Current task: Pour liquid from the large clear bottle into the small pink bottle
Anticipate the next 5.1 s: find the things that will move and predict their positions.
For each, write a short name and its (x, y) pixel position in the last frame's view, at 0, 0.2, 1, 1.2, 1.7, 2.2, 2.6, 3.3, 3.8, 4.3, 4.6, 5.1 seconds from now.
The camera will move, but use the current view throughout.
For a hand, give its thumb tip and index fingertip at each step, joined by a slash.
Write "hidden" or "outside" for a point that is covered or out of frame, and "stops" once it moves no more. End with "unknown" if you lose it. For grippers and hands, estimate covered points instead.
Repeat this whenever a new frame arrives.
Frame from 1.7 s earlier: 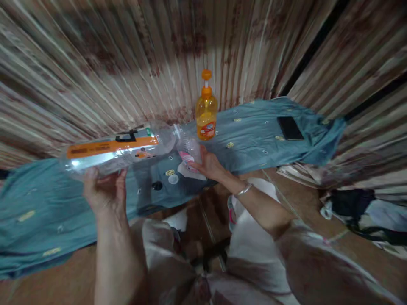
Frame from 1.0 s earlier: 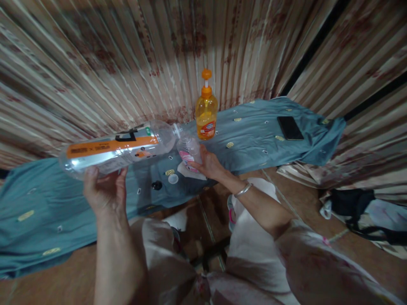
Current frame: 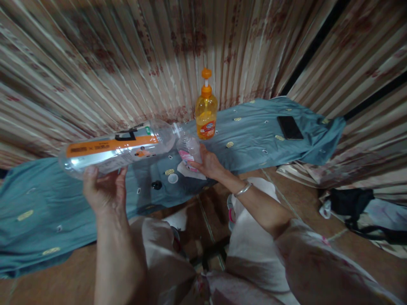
left hand: (101, 164)/(103, 171) (102, 164)/(105, 169) (102, 166)/(95, 155) (102, 165)/(98, 155) (102, 165)/(99, 156) (102, 166)/(101, 157) (101, 166)/(99, 159) (103, 164)/(99, 163) (103, 166)/(98, 154) (102, 166)/(97, 154) (103, 166)/(100, 158) (102, 166)/(98, 158)

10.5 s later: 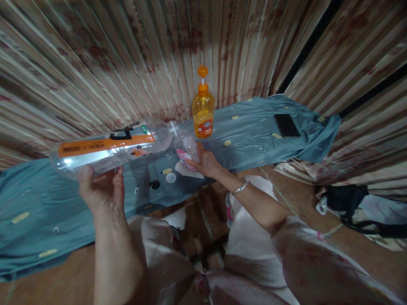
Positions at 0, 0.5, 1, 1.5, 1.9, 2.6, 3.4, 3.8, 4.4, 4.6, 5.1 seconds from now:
left hand: (98, 166)/(92, 150) (95, 166)/(95, 162) (98, 164)/(96, 163) (97, 164)/(97, 159) (97, 163)/(100, 162) (98, 165)/(98, 162) (97, 165)/(98, 161) (97, 165)/(95, 163) (99, 159)/(101, 161) (102, 158)/(99, 160) (99, 164)/(97, 153)

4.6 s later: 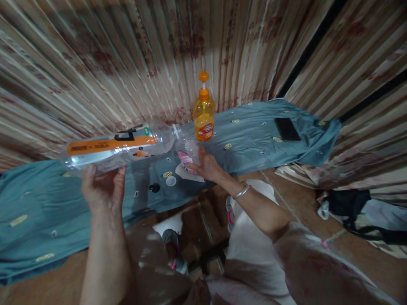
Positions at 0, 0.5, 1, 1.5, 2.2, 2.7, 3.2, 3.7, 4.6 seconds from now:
left hand: (103, 162)/(100, 163) (99, 167)/(98, 157) (100, 166)/(97, 155) (100, 166)/(96, 153) (99, 165)/(98, 155) (99, 164)/(97, 154) (97, 164)/(98, 155) (95, 164)/(98, 155) (100, 161)/(100, 162)

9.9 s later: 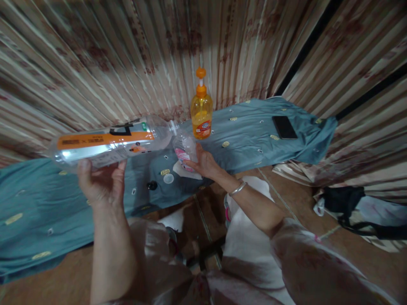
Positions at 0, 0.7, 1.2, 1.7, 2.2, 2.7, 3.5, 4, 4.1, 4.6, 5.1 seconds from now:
left hand: (92, 159)/(94, 145) (93, 159)/(96, 146) (93, 159)/(96, 146) (92, 160)/(97, 147) (97, 158)/(95, 154) (91, 161)/(95, 145) (89, 160)/(96, 149) (92, 160)/(97, 147) (90, 160)/(97, 147) (91, 159)/(95, 152) (91, 160)/(94, 147)

